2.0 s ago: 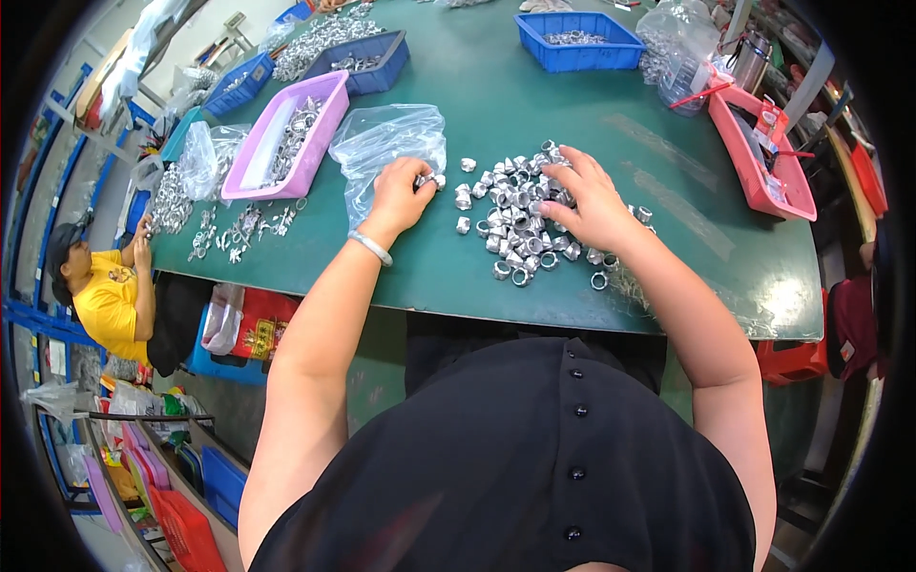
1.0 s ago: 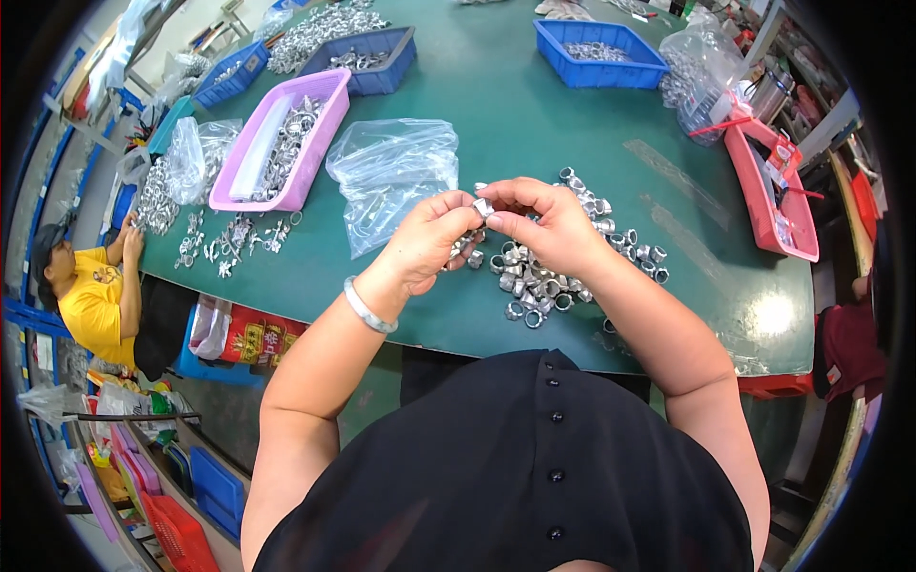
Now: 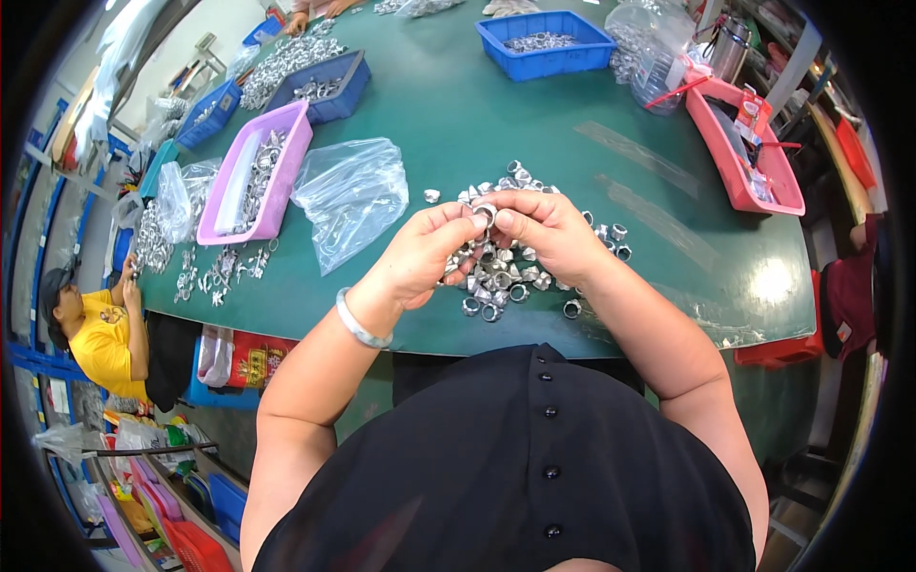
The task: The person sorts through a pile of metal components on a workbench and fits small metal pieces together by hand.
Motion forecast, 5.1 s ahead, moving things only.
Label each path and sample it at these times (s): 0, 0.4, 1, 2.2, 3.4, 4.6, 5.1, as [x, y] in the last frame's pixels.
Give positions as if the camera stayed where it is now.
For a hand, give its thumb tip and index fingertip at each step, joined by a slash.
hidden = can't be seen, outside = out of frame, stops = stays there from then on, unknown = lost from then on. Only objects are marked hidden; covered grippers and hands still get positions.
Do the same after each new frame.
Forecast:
pile of silver metal rings: [518, 250] [518, 250] [516, 243] [526, 218] [512, 213] stops
silver metal ring: [484, 216] [507, 216] hidden hidden hidden hidden hidden
silver metal ring: hidden hidden hidden [605, 225] [533, 263] stops
left hand: [478, 215]/[489, 224] [504, 218]/[509, 227] [505, 234]/[503, 199] [496, 253]/[495, 218] [523, 273]/[523, 261] [524, 264]/[529, 264] [530, 261]/[526, 262]
right hand: [496, 216]/[474, 208] [518, 215]/[497, 208] [532, 262]/[513, 211] [618, 244]/[611, 232] [544, 265]/[538, 259] [549, 261]/[534, 260] [552, 257]/[534, 258]

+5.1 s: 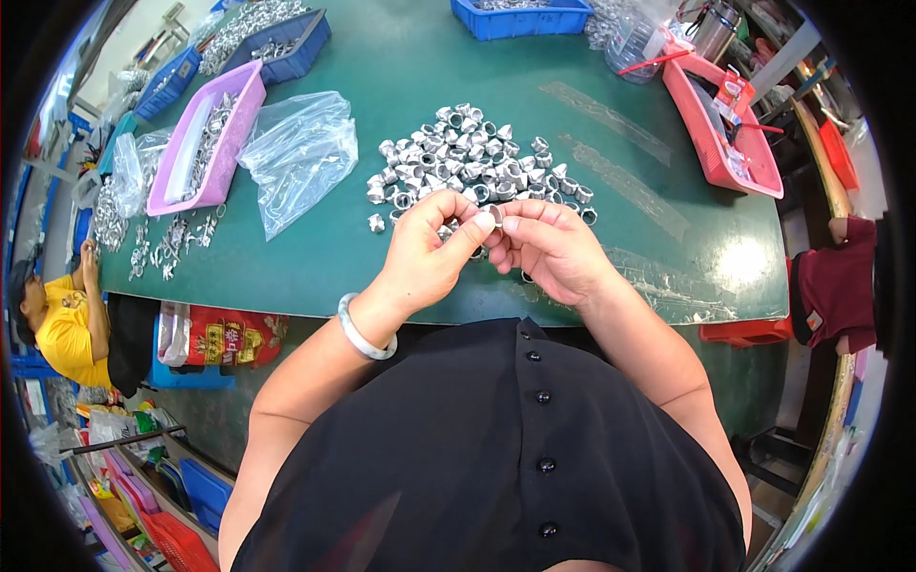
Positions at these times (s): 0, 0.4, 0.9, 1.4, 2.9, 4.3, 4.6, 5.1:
silver metal ring: hidden [441, 277] [441, 277] [441, 277] [395, 253] [395, 249] [401, 251] [411, 257]
left hand: [486, 220]/[482, 222] [456, 229]/[454, 224] [398, 239]/[397, 230] [424, 284]/[424, 266] [385, 257]/[401, 245] [379, 248]/[410, 250] [386, 248]/[412, 259] [398, 253]/[425, 263]
right hand: [510, 217]/[491, 218] [503, 205]/[504, 209] [502, 22]/[502, 25] [498, 246]/[490, 229] [447, 270]/[438, 233] [430, 258]/[419, 244] [425, 256]/[418, 244] [432, 262]/[427, 251]

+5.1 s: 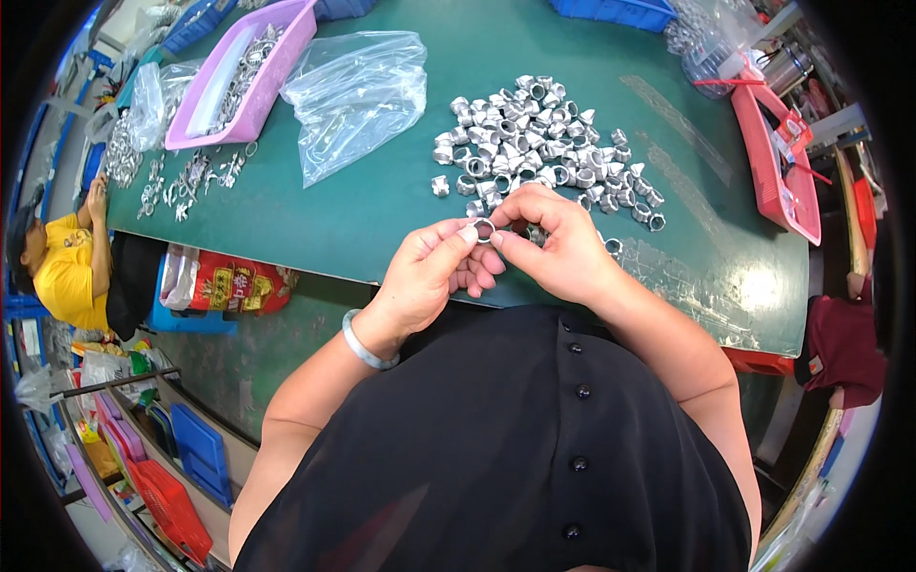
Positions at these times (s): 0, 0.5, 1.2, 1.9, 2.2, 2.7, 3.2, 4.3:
silver metal ring: [482, 230] [479, 238] [461, 239] [423, 248] [429, 199] [452, 171] [445, 200] [446, 211]
silver metal ring: hidden hidden hidden [446, 204] [435, 222] [498, 189] hidden hidden
left hand: [466, 222]/[491, 238] [465, 230]/[491, 247] [451, 235]/[478, 242] [425, 217]/[450, 214] [418, 189]/[445, 195] [432, 160]/[471, 165] [441, 191]/[466, 189] [441, 196]/[465, 187]
right hand: [502, 239]/[498, 225] [498, 244]/[497, 229] [483, 242]/[483, 222] [461, 217]/[455, 194] [458, 245]/[458, 205] [509, 205]/[515, 189] outside [499, 139]/[489, 137]

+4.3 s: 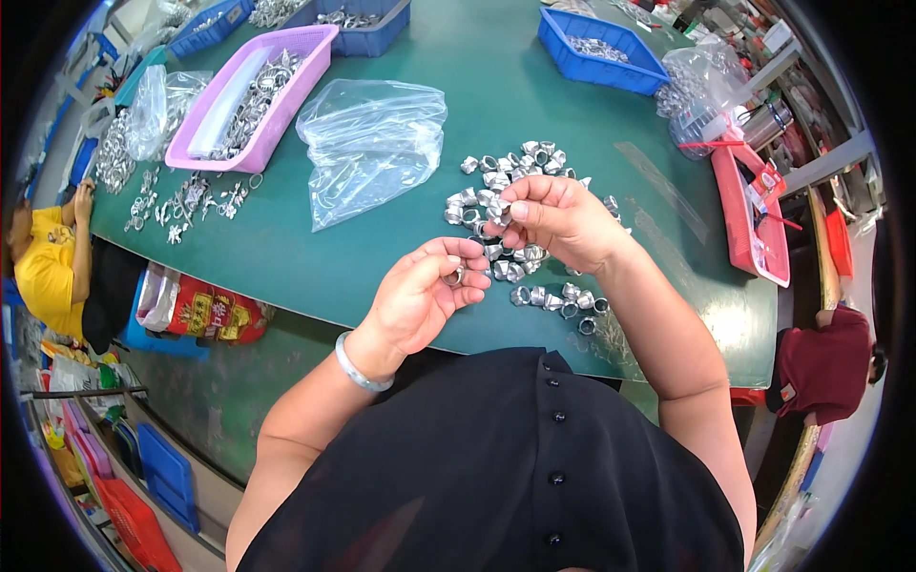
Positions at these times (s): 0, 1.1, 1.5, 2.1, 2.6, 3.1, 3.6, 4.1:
blue plastic tray of metal pieces: [601, 51] [601, 51] [601, 51] [601, 51] [601, 51] [601, 51] [605, 50] [575, 69]
silver metal ring: [457, 270] [504, 263] [500, 265] [461, 283] hidden hidden hidden hidden
silver metal ring: [499, 212] [516, 257] [521, 269] [512, 282] hidden hidden hidden hidden
left hand: [453, 256]/[474, 248] [490, 268]/[503, 244] [489, 265]/[508, 247] [468, 272]/[482, 252] [465, 275]/[479, 261] [459, 253]/[474, 246] [479, 164]/[493, 158] [463, 170]/[475, 163]
right hand: [512, 207]/[502, 204] [516, 275]/[524, 235] [513, 278]/[521, 235] [519, 295]/[512, 277] [517, 309]/[515, 301] [538, 287]/[540, 272] [606, 88]/[609, 59] [596, 129]/[594, 105]

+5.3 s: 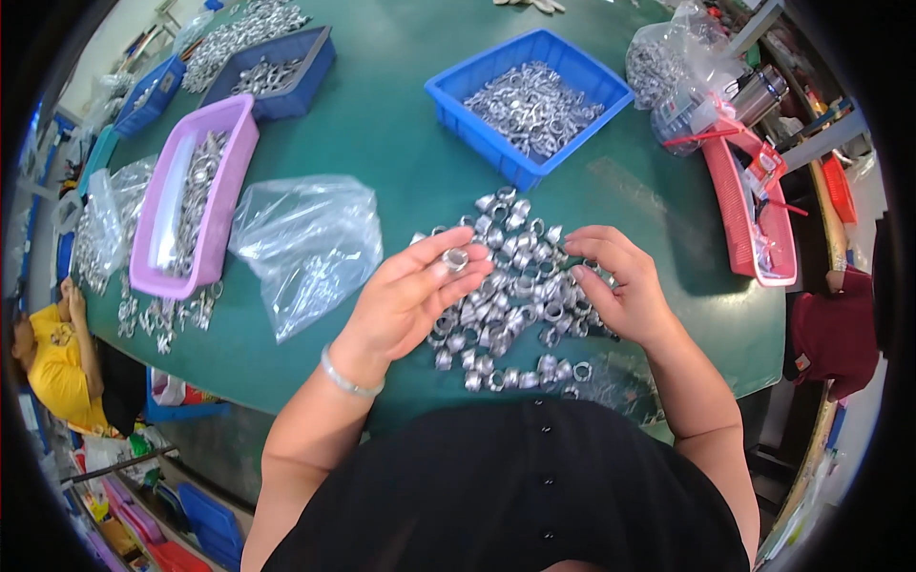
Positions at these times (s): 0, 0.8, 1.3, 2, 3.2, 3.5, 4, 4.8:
silver metal ring: [455, 260] [508, 360] [515, 376] [509, 369] [475, 373] [454, 366] [429, 367] [462, 385]
left hand: [446, 265]/[467, 233] [498, 374]/[512, 306] [515, 393]/[512, 318] [512, 386]/[507, 327] [484, 388]/[470, 338] [462, 381]/[455, 349] [426, 365]/[437, 351] [476, 402]/[467, 368]
right hand: [580, 272]/[574, 251] [535, 381]/[534, 355] [527, 387]/[521, 363] [523, 379]/[511, 354] [517, 372]/[506, 359] [514, 353]/[508, 341] [472, 327]/[465, 318] [513, 344]/[505, 333]

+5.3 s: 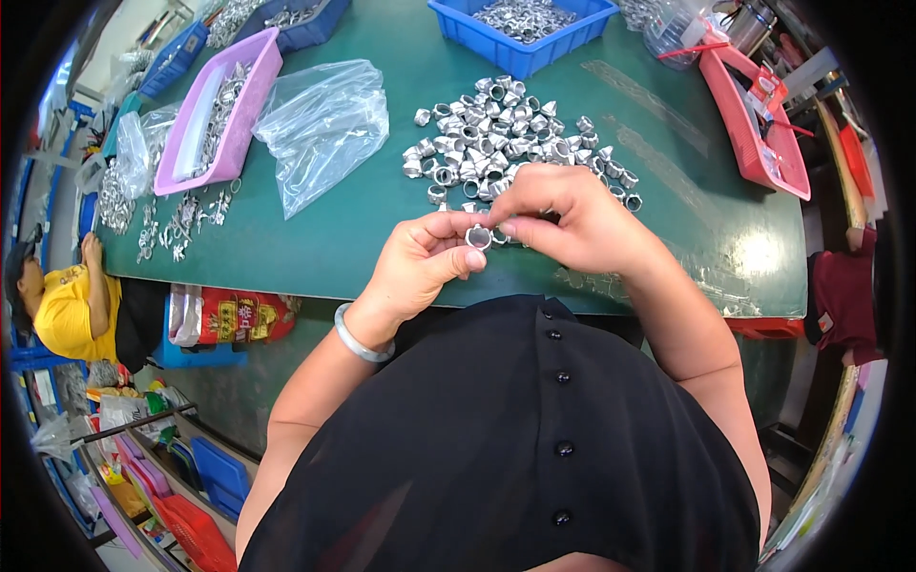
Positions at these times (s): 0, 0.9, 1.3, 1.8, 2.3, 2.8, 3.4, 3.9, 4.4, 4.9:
silver metal ring: [478, 237] [483, 267] [483, 266] [483, 262] [476, 260] [455, 248] [436, 232] [448, 219] hidden hidden
silver metal ring: hidden hidden hidden hidden hidden hidden hidden [496, 182] [498, 200] [505, 209]
left hand: [481, 254]/[489, 222] [489, 276]/[501, 272] [491, 278]/[502, 272] [489, 275]/[500, 264] [484, 272]/[495, 261] [459, 259]/[474, 243] [439, 240]/[452, 218] [452, 217]/[461, 199] [486, 208]/[495, 202] [488, 213]/[501, 206]
right hand: [511, 220]/[505, 214] [533, 277]/[504, 272] [522, 278]/[503, 271] [525, 277]/[504, 271] [523, 271]/[495, 264] [472, 161]/[473, 158] [466, 148]/[470, 144] [504, 167]/[506, 176] [512, 198]/[511, 204] [520, 205]/[516, 210]

